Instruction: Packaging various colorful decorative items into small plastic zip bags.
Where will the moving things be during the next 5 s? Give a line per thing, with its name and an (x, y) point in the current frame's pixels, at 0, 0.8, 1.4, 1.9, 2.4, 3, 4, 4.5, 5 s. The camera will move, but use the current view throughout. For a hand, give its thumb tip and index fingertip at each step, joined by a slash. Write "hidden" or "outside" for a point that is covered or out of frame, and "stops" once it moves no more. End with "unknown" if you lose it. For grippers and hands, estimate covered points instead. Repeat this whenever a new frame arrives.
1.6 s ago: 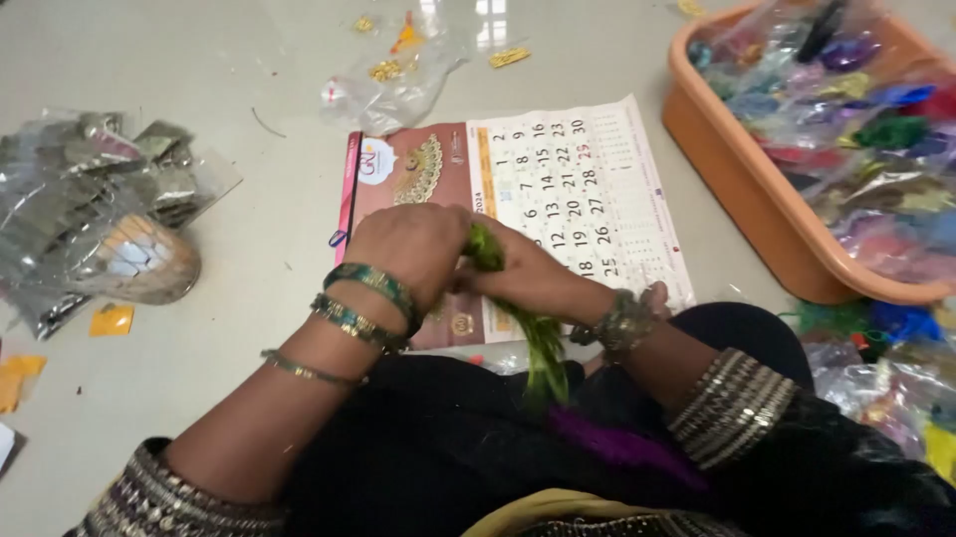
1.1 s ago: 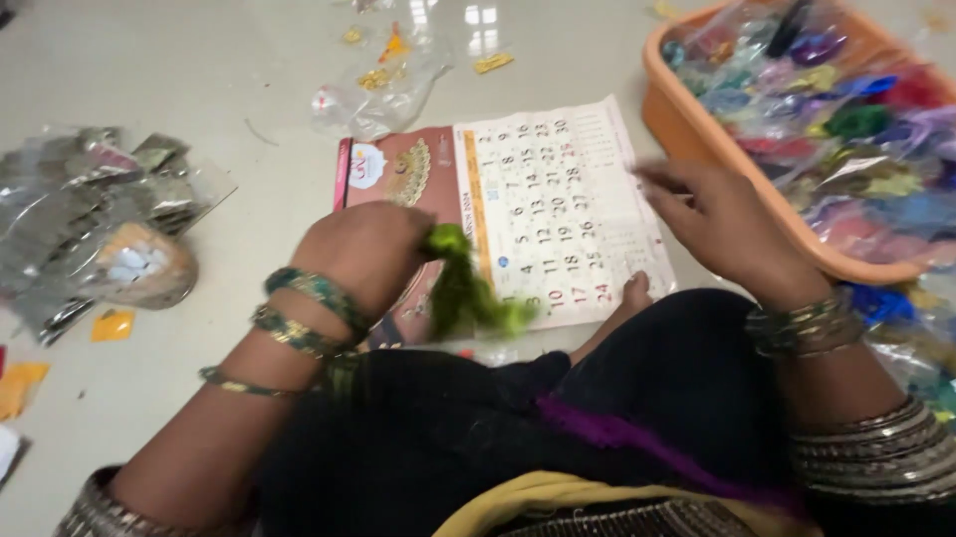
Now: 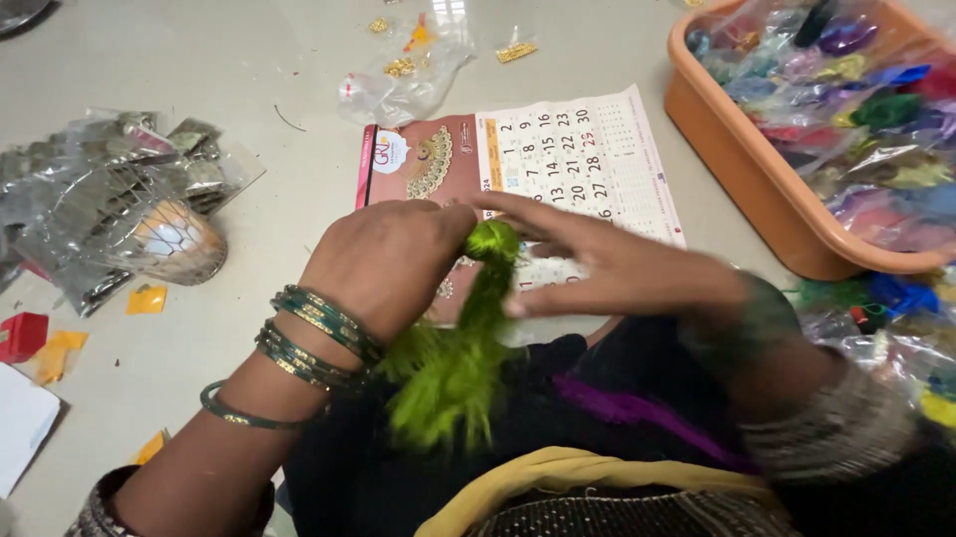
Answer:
knotted green silk thread bundle: (491, 243) (495, 235) (473, 252) (513, 207) (565, 192) (574, 175) (583, 184) (542, 216) (602, 261)
left hand: (439, 243)/(445, 240) (447, 232)/(450, 235) (428, 257)/(434, 259) (460, 241)/(462, 246) (454, 302)/(452, 253) (497, 255)/(499, 236) (335, 279)/(311, 206) (516, 254)/(535, 264) (579, 275)/(588, 291)
right hand: (516, 295)/(482, 203) (502, 279)/(484, 198) (576, 256)/(561, 198) (526, 224)/(502, 215) (574, 200)/(586, 200) (576, 178)/(574, 180) (595, 196)/(603, 191) (597, 224)/(595, 239) (909, 242)/(917, 218)

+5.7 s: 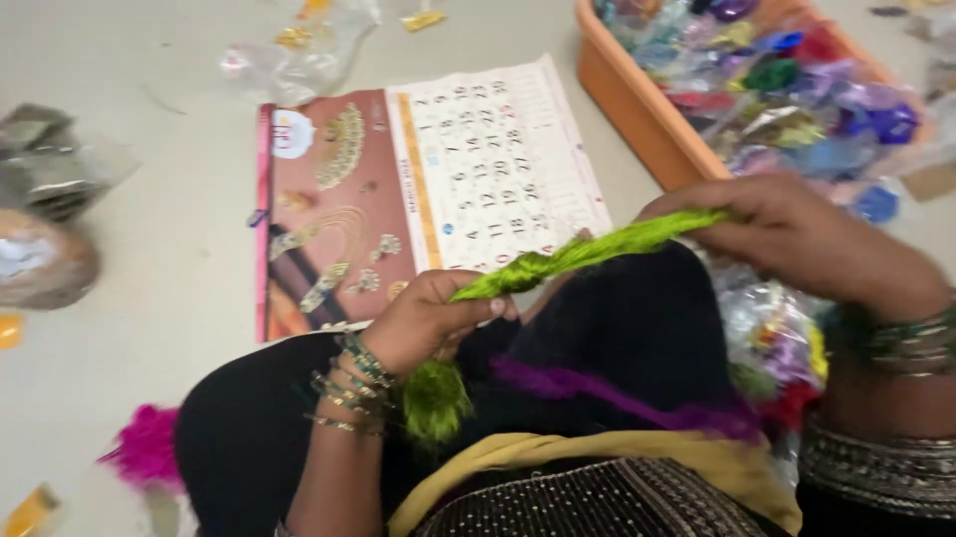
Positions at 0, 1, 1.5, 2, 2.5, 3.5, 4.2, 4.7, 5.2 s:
knotted green silk thread bundle: (526, 270) (467, 228) (346, 193) (396, 236) (434, 250) (477, 175) hidden hidden (586, 131)
left hand: (499, 307)/(510, 313) (443, 249)/(456, 267) (333, 210)/(349, 229) (371, 263)/(379, 276) (415, 267)/(428, 268) (252, 289)/(250, 261) (452, 302)/(464, 308) (346, 274)/(335, 280) (264, 217)/(229, 217)
right hand: (682, 242)/(642, 232) (541, 289)/(529, 275) (512, 329)/(486, 308) (450, 255)/(408, 231) (505, 260)/(466, 166) (499, 174)/(511, 171) unknown

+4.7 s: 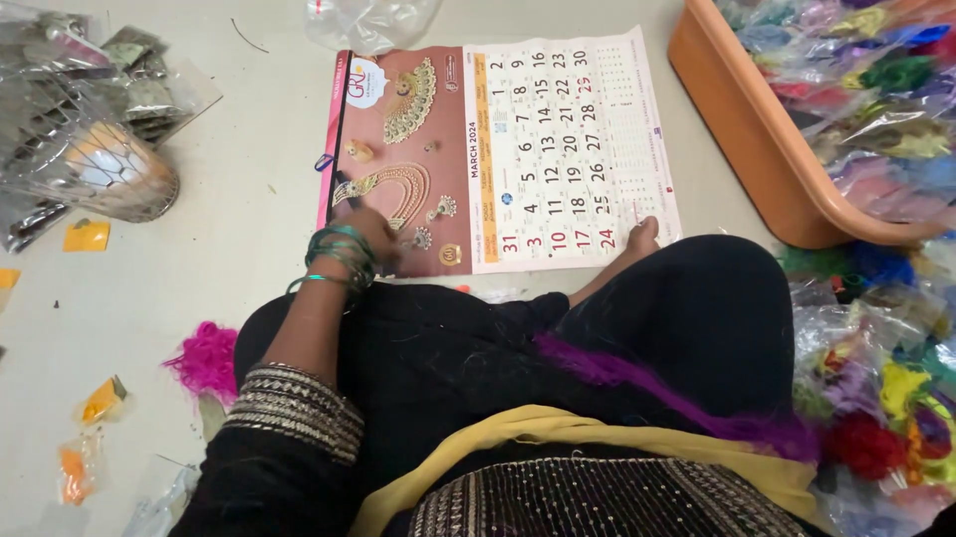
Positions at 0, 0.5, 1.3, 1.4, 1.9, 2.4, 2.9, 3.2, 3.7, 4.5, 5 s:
knotted green silk thread bundle: hidden (704, 106) (514, 223) (529, 231) (650, 291) (628, 286) (610, 277) (601, 273) (504, 169) (329, 96) (342, 126)
left hand: (410, 226)/(398, 231) (355, 152)/(322, 148) (438, 273)/(461, 280) (456, 276)/(478, 279) (596, 307)/(590, 305) (593, 306)/(590, 289) (539, 271)/(536, 255) (537, 260)/(536, 244) (440, 201)/(441, 195) (295, 54)/(325, 55) (302, 70)/(324, 64)

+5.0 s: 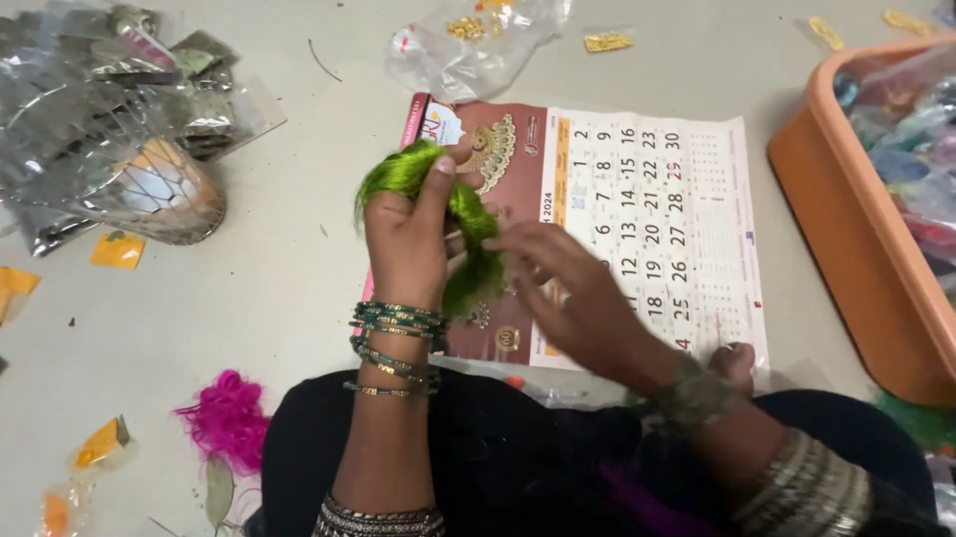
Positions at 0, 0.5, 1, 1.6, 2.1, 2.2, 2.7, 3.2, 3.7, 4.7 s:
knotted green silk thread bundle: (474, 221) (494, 221) (506, 227) (529, 237) (526, 243) (518, 249) (497, 248) (490, 247) (487, 246) (506, 250)
left hand: (444, 159)/(464, 150) (483, 174)/(502, 162) (489, 171)/(513, 164) (526, 192)/(540, 206) (504, 183)/(522, 178) (482, 178)/(503, 176) (448, 166)/(476, 165) (440, 166)/(466, 165) (440, 170)/(462, 170) (459, 183)/(481, 184)
right hand: (527, 270)/(505, 253) (544, 277)/(529, 251) (537, 286)/(526, 261) (556, 259)/(547, 273) (553, 265)/(553, 246) (551, 270)/(546, 255) (547, 278)/(530, 271) (581, 269)/(575, 249) (546, 281)/(537, 276) (567, 274)/(552, 253)

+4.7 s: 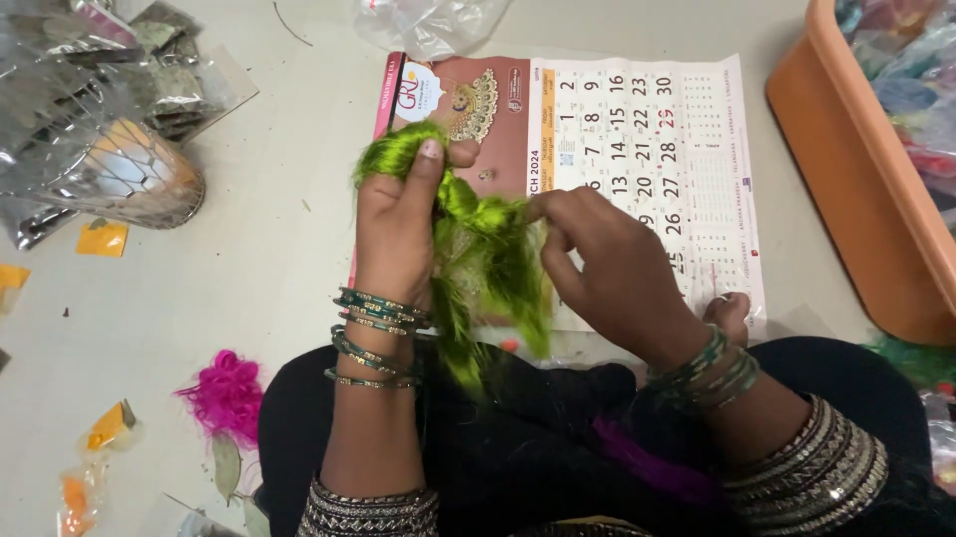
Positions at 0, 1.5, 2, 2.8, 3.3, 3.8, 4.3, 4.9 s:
knotted green silk thread bundle: (484, 216) (442, 204) (481, 218) (444, 241) (443, 238) (449, 242) (462, 237) (496, 214)
left hand: (428, 145)/(453, 145) (400, 140)/(434, 150) (432, 150)/(460, 162) (432, 155)/(459, 173) (420, 153)/(443, 151) (435, 154)/(462, 155) (442, 148)/(462, 143) (481, 167)/(503, 166)
right hand: (550, 239)/(533, 217) (532, 409)/(502, 382) (532, 257)/(525, 241) (597, 207)/(572, 205) (540, 251)/(554, 259) (486, 267)/(484, 250) (509, 281)/(499, 271) (529, 249)/(550, 193)

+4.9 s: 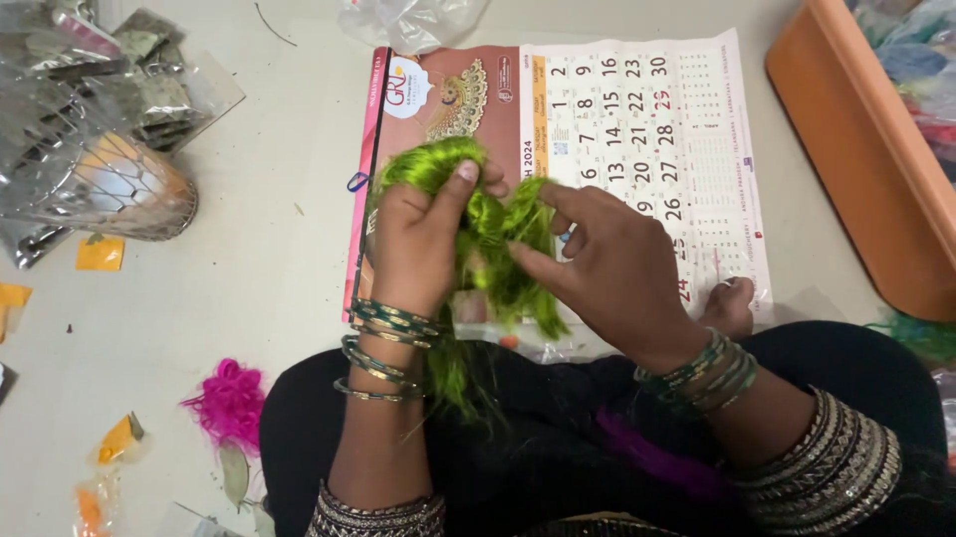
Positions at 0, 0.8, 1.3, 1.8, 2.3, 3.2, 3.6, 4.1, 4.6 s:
knotted green silk thread bundle: (485, 216) (452, 204) (426, 194) (424, 192) (446, 203) (498, 198) (436, 184) (489, 207) (476, 207)
left hand: (468, 169)/(491, 167) (413, 149)/(432, 135) (403, 164)/(409, 142) (385, 157)/(396, 146) (449, 171)/(439, 187) (478, 164)/(490, 166) (403, 152)/(405, 138) (469, 169)/(462, 134) (453, 177)/(447, 152)
right hand: (520, 250)/(540, 192) (496, 256)/(482, 251) (517, 240)/(502, 220) (550, 226)/(556, 253) (506, 241)/(495, 184) (513, 229)/(491, 195) (587, 212)/(573, 216) (511, 257)/(487, 229) (616, 255)/(604, 233)

